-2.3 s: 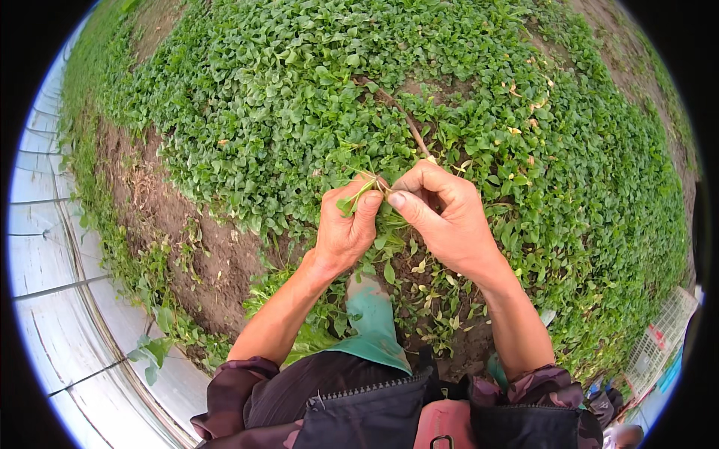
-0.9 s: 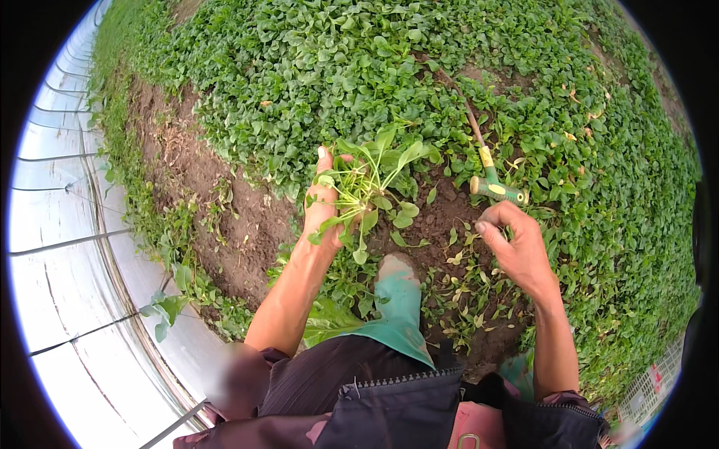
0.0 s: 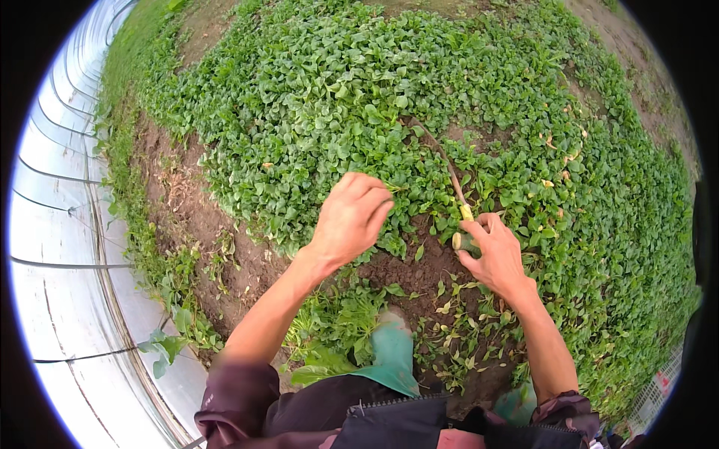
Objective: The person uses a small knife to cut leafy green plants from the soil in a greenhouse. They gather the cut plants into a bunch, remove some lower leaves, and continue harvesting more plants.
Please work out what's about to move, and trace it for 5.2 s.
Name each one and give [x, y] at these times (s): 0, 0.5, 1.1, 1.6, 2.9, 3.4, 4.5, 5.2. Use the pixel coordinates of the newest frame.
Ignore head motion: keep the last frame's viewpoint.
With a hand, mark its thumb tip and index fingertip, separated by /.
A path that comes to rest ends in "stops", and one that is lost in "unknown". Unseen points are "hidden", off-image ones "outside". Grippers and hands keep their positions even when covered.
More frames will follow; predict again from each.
harvesting knife with green and yellow T-handle: [460, 198] [495, 198] [456, 191] [464, 198] [454, 219] [422, 202] [461, 222] [466, 225]
leafy green plant: hidden hidden hidden hidden hidden hidden [378, 156] [395, 174]
left hand: [386, 204]/[387, 196] [382, 176]/[382, 158] [393, 187]/[380, 174] [387, 178]/[380, 175] [372, 179]/[371, 174] [376, 180]/[374, 169] [363, 159]/[363, 155] [374, 186]/[376, 179]
right hand: [466, 251]/[465, 225] [523, 237]/[521, 221] [503, 248]/[495, 216] [496, 248]/[491, 223] [456, 260]/[457, 229] [433, 245]/[433, 216] [480, 257]/[474, 229] [482, 261]/[477, 233]

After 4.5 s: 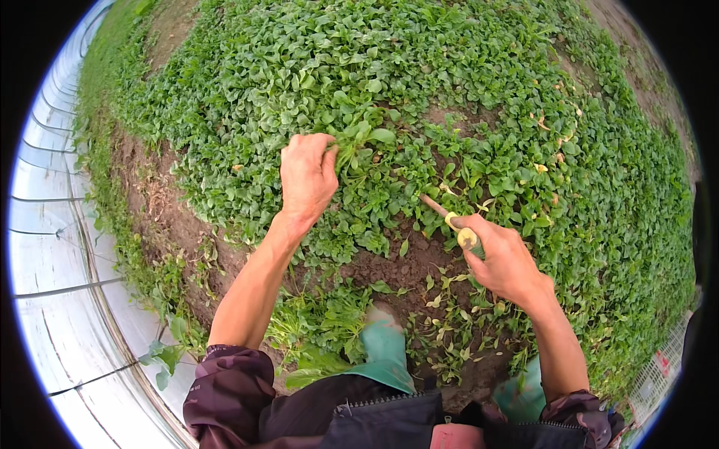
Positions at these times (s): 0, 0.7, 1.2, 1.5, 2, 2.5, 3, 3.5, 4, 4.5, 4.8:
harvesting knife with green and yellow T-handle: [447, 216] [453, 219] [457, 258] [453, 290] [459, 321] stops
leafy green plant: [353, 146] [372, 164] [350, 140] [399, 175] [434, 247] [429, 235] [437, 242] [432, 235] [429, 250] [426, 237] [423, 231]
left hand: [336, 151]/[336, 147] [351, 179]/[352, 171] [328, 156]/[335, 148] [367, 182]/[379, 173] [417, 243]/[431, 221] [406, 232]/[419, 218] [424, 240]/[433, 212] [413, 235]/[421, 216] [414, 242]/[426, 222] [414, 230]/[428, 218] [404, 223]/[417, 220]
right hand: [469, 251]/[462, 222] [472, 256]/[465, 227] [479, 311]/[475, 285] [478, 343]/[472, 323] [470, 240]/[475, 226] [495, 242]/[497, 256] [458, 250]/[465, 248] [490, 235]/[499, 240] [455, 242]/[455, 240] [445, 256]/[450, 244] [439, 263]/[445, 248]

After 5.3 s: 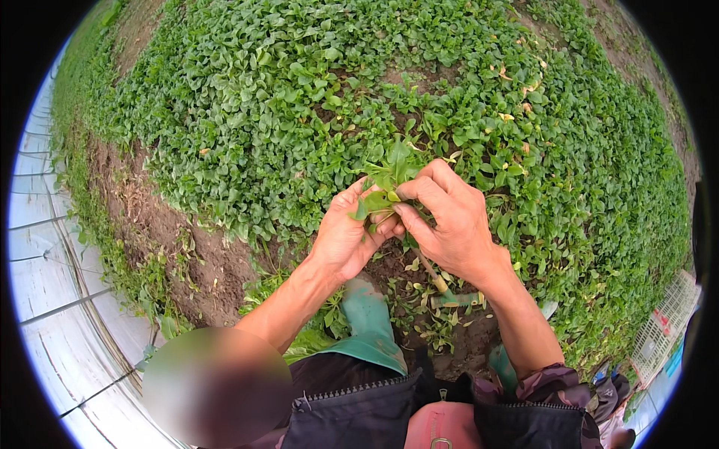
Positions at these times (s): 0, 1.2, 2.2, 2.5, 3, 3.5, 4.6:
leafy green plant: [389, 185] [386, 179] [357, 177] [350, 183] [353, 190] [360, 190] [364, 191]
left hand: [377, 182]/[389, 184] [369, 176]/[378, 172] [343, 197]/[337, 196] [336, 195]/[337, 187] [339, 191]/[354, 169] [343, 183]/[361, 172] [348, 180]/[366, 168]
right hand: [403, 209]/[407, 194] [392, 205]/[387, 193] [417, 210]/[424, 210] [402, 209]/[406, 205] [389, 206]/[392, 204] [404, 190]/[407, 194] [406, 190]/[409, 190]

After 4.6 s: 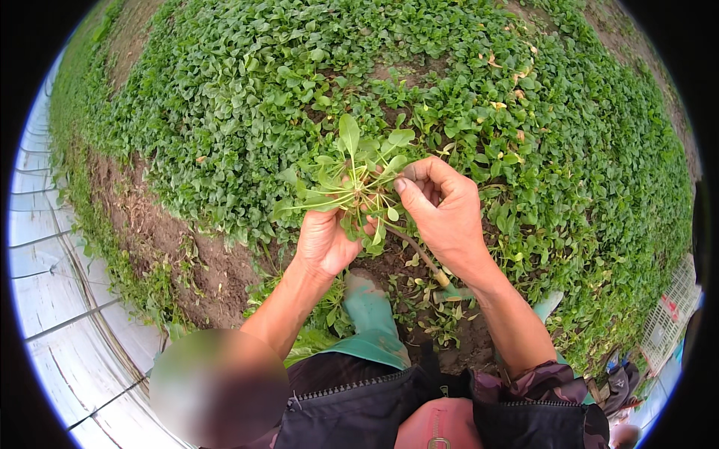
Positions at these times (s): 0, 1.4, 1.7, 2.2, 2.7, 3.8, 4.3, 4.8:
harvesting knife with green and yellow T-handle: [433, 267] [433, 267] [433, 267] [433, 267] [433, 267] [433, 267] [419, 251] [429, 255]
leafy green plant: [357, 189] [369, 201] [354, 190] [363, 196] [360, 188] [346, 198] [310, 308] hidden
left hand: [341, 179]/[359, 166] [344, 190]/[365, 172] [331, 184]/[353, 167] [336, 185]/[360, 172] [335, 178]/[356, 165] [328, 187]/[346, 177] [299, 325]/[299, 310] [364, 239]/[368, 212]
right hand: [399, 186]/[401, 186] [409, 186]/[413, 189] [420, 174]/[421, 182] [406, 186]/[404, 169] [418, 177]/[420, 173] [432, 185]/[433, 191] [437, 302]/[435, 283] [454, 304]/[447, 286]

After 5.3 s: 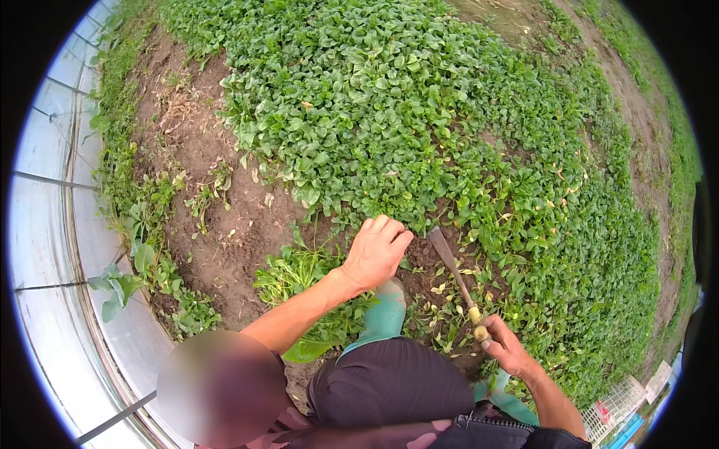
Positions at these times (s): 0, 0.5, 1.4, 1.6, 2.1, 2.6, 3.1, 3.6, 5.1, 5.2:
harvesting knife with green and yellow T-handle: [463, 288] [443, 279] [435, 277] [426, 262] [425, 254] [441, 279] [445, 284] [451, 283] stops
leafy green plant: hidden [377, 195] [372, 204] [373, 203] [372, 203] [368, 205] [368, 191] [429, 198] [451, 226] [451, 224]
left hand: [399, 247]/[409, 234] [385, 215]/[383, 207] [371, 219]/[374, 212] [371, 221]/[373, 216] [369, 216]/[366, 196] [359, 208]/[359, 202] [356, 204]/[361, 201] [417, 200]/[420, 191] [432, 215]/[441, 213] [430, 213]/[440, 212]
right hand: [479, 348]/[482, 331] [460, 319]/[461, 305] [437, 310]/[436, 295] [428, 294]/[426, 281] [430, 285]/[429, 271] [447, 311]/[447, 298] [447, 315]/[447, 303] [460, 295]/[469, 289] [470, 243]/[477, 230] [468, 243]/[476, 231]

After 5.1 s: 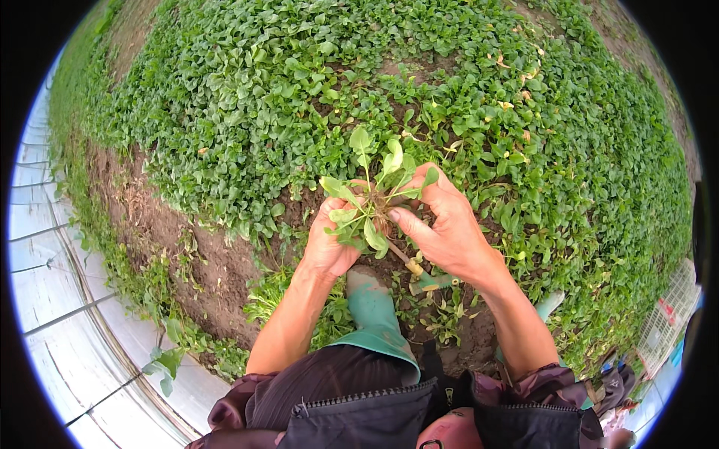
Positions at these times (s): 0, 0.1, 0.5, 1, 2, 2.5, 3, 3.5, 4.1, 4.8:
harvesting knife with green and yellow T-handle: [408, 262] [408, 262] [408, 262] [408, 262] [408, 262] [408, 262] [408, 262] [408, 262] [402, 253] [409, 243]
leafy green plant: [372, 200] [370, 197] [353, 191] [363, 183] [371, 195] [373, 194] [383, 196] [373, 198] [312, 306] hidden
left hand: [345, 197]/[362, 187] [342, 196]/[359, 186] [333, 191]/[342, 181] [345, 188]/[352, 181] [356, 191]/[361, 185] [361, 194]/[367, 189] [367, 193]/[373, 192] [353, 195]/[361, 197] [291, 297]/[294, 295] [237, 212]/[228, 194]
right hand: [396, 212]/[399, 193] [393, 213]/[397, 195] [415, 201]/[417, 194] [383, 216]/[397, 212] [392, 222]/[394, 210] [392, 217]/[393, 202] [396, 211]/[400, 196] [413, 206]/[419, 190] [432, 308]/[427, 289] [441, 289]/[429, 277]

